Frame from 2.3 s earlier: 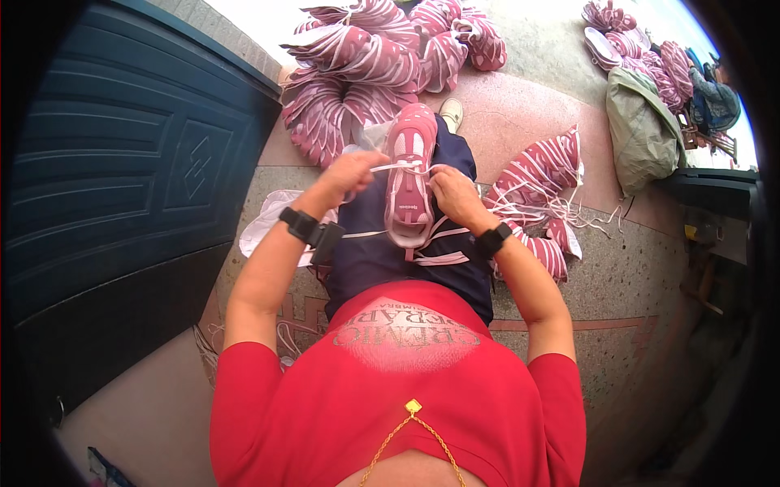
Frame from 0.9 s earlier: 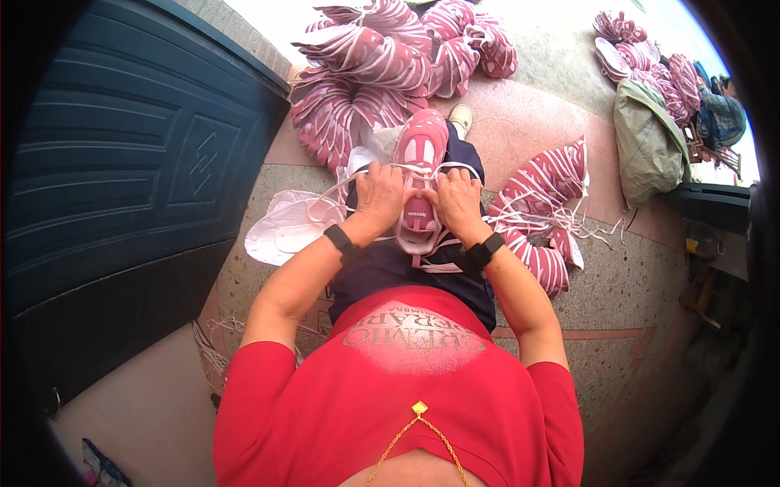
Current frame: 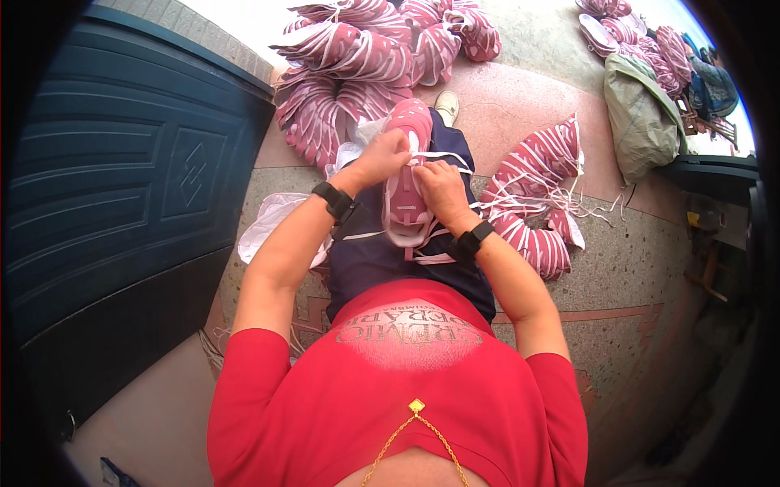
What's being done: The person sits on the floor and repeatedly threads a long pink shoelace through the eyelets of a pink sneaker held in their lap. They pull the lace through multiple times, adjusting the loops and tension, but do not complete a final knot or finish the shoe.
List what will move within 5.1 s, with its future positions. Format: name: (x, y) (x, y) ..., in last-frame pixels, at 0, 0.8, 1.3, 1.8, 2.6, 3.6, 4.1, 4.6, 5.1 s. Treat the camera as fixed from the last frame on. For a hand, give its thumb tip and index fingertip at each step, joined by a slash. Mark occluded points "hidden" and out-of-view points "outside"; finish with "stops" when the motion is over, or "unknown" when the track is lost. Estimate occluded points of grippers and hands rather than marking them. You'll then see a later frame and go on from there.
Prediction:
long pale pink shoelace: (420, 156) (503, 173) (431, 171) (438, 174) (392, 163) (407, 170) (465, 147) (406, 164) (408, 171)
left hand: (410, 156)/(403, 152) (403, 152)/(394, 148) (415, 171)/(416, 164) (416, 165)/(406, 169) (389, 174)/(387, 168) (380, 187)/(378, 186) (390, 163)/(388, 160) (225, 110)/(225, 121) (272, 136)/(283, 144)

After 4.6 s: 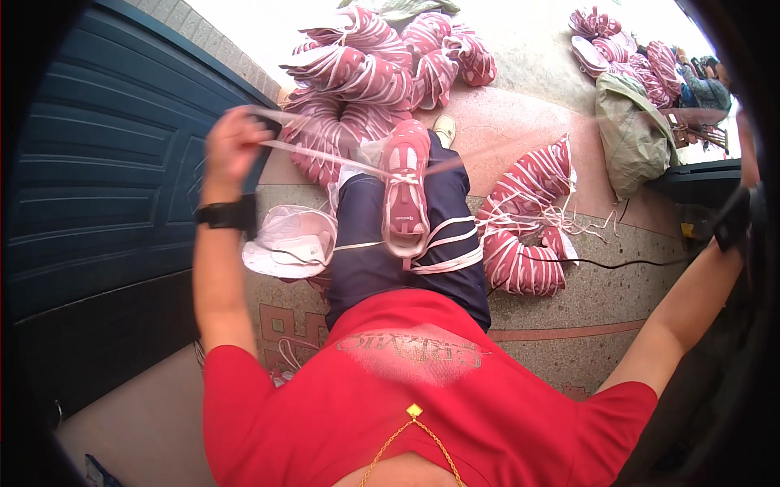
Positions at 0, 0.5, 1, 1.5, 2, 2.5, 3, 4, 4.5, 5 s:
long pale pink shoelace: (405, 178) (406, 185) (402, 185) (403, 185) (406, 184) (404, 184) (416, 174) (402, 181) (396, 181) (472, 185)
left hand: (241, 119)/(241, 130) (281, 148)/(291, 157) (390, 194)/(391, 193) (375, 193)/(373, 199) (387, 190)/(381, 191) (391, 205)/(384, 197) (407, 175)/(401, 173) (380, 188)/(381, 186) (371, 185)/(369, 184) (431, 188)/(435, 183)

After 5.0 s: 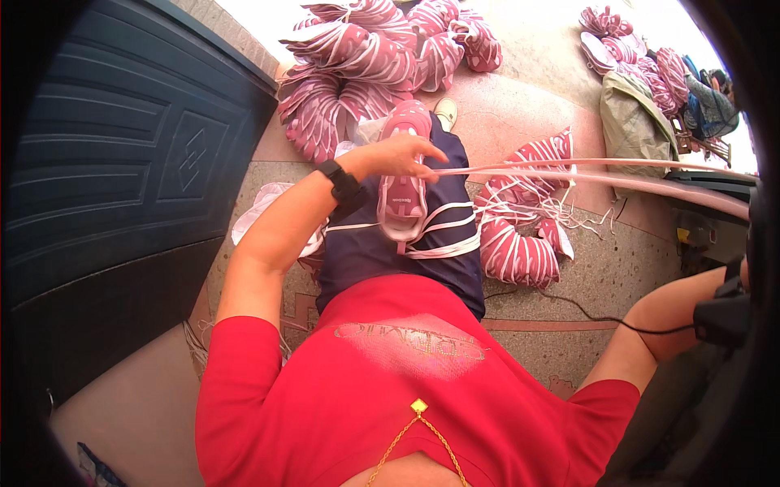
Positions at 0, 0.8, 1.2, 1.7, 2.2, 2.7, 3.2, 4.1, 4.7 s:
long pale pink shoelace: (475, 170) (405, 168) (403, 168) (402, 166) (402, 166) (404, 167) (426, 168) (414, 167) (406, 167)
left hand: (432, 170)/(436, 166) (298, 129)/(301, 134) (372, 170)/(370, 179) (376, 180)/(375, 178) (380, 179)/(372, 178) (389, 187)/(376, 180) (420, 165)/(416, 155) (411, 165)/(409, 162) (391, 172)/(391, 170)

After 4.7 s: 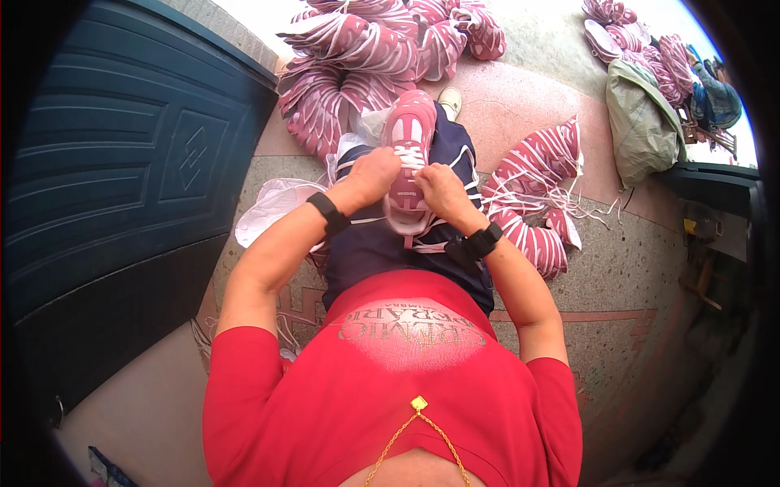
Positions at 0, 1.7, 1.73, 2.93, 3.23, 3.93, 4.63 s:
long pale pink shoelace: (411, 159) (410, 160) (409, 159) (407, 149) (361, 154) (411, 154) (410, 171)
left hand: (396, 165)/(396, 163) (390, 152)/(390, 151) (390, 148)/(389, 148) (412, 174)/(410, 167) (413, 168)/(412, 161) (406, 157)/(411, 165) (184, 160)/(190, 158)
right hand: (420, 178)/(420, 177) (423, 175)/(427, 159) (423, 172)/(426, 158) (404, 173)/(404, 169) (379, 146)/(372, 134) (417, 182)/(423, 176) (602, 205)/(599, 210)

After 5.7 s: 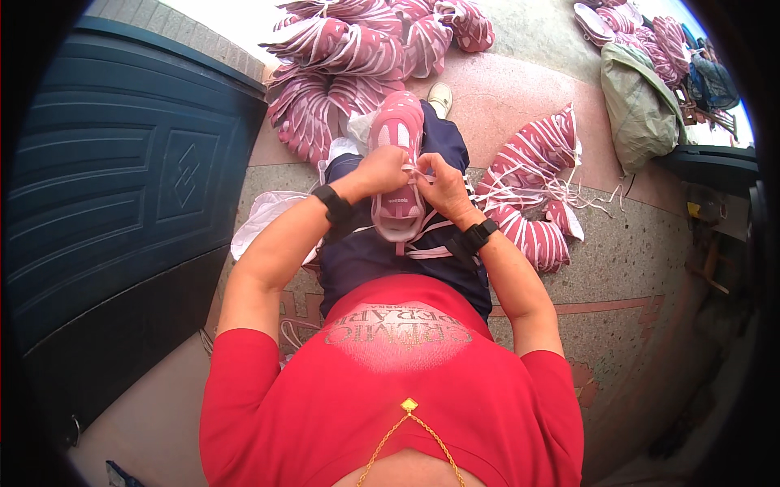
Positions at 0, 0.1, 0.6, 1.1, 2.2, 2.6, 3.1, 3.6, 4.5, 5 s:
long pale pink shoelace: (413, 170) (420, 168) (397, 161) (392, 167) (400, 176) (399, 171) (400, 171) (418, 175) (435, 184) (395, 170)
left hand: (406, 174)/(403, 167) (408, 164)/(405, 159) (395, 181)/(401, 172) (372, 160)/(369, 154) (372, 195)/(373, 192) (368, 183)/(367, 182) (384, 190)/(375, 187) (431, 154)/(431, 135) (389, 158)/(396, 143) (360, 176)/(359, 171)
right hand: (417, 173)/(422, 160) (423, 166)/(427, 153) (400, 173)/(394, 167) (409, 169)/(403, 162) (432, 192)/(433, 191) (428, 183)/(430, 180) (417, 190)/(428, 184) (423, 191)/(423, 180) (669, 118)/(654, 133) (387, 193)/(391, 187)

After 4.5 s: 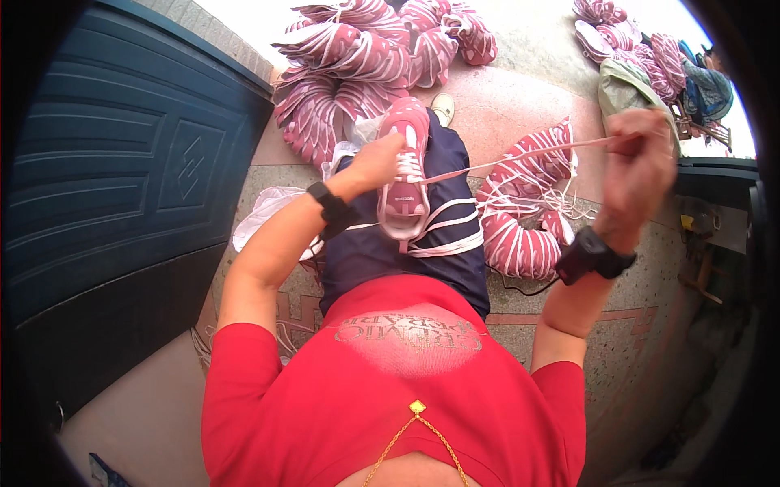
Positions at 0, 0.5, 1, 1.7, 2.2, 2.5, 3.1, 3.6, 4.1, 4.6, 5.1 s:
long pale pink shoelace: (445, 177) (401, 171) (420, 170) (402, 175) (404, 176) (403, 174) (404, 174) (420, 175) (427, 161) (454, 188) (402, 176)
left hand: (395, 158)/(402, 145) (366, 175)/(365, 171) (387, 171)/(378, 172) (230, 105)/(230, 110) (375, 187)/(374, 188) (373, 189)/(369, 188) (389, 198)/(381, 192) (413, 186)/(409, 178) (438, 151)/(437, 146) (400, 159)/(408, 145) (373, 176)/(374, 165)
right hand: (657, 117)/(644, 130) (391, 193)/(396, 187) (684, 98)/(673, 142) (571, 126)/(563, 126) (434, 184)/(439, 187) (423, 187)/(426, 184) (424, 196)/(433, 194) (429, 190)/(434, 189) (416, 201)/(417, 183) (636, 148)/(622, 128) (395, 197)/(396, 194)

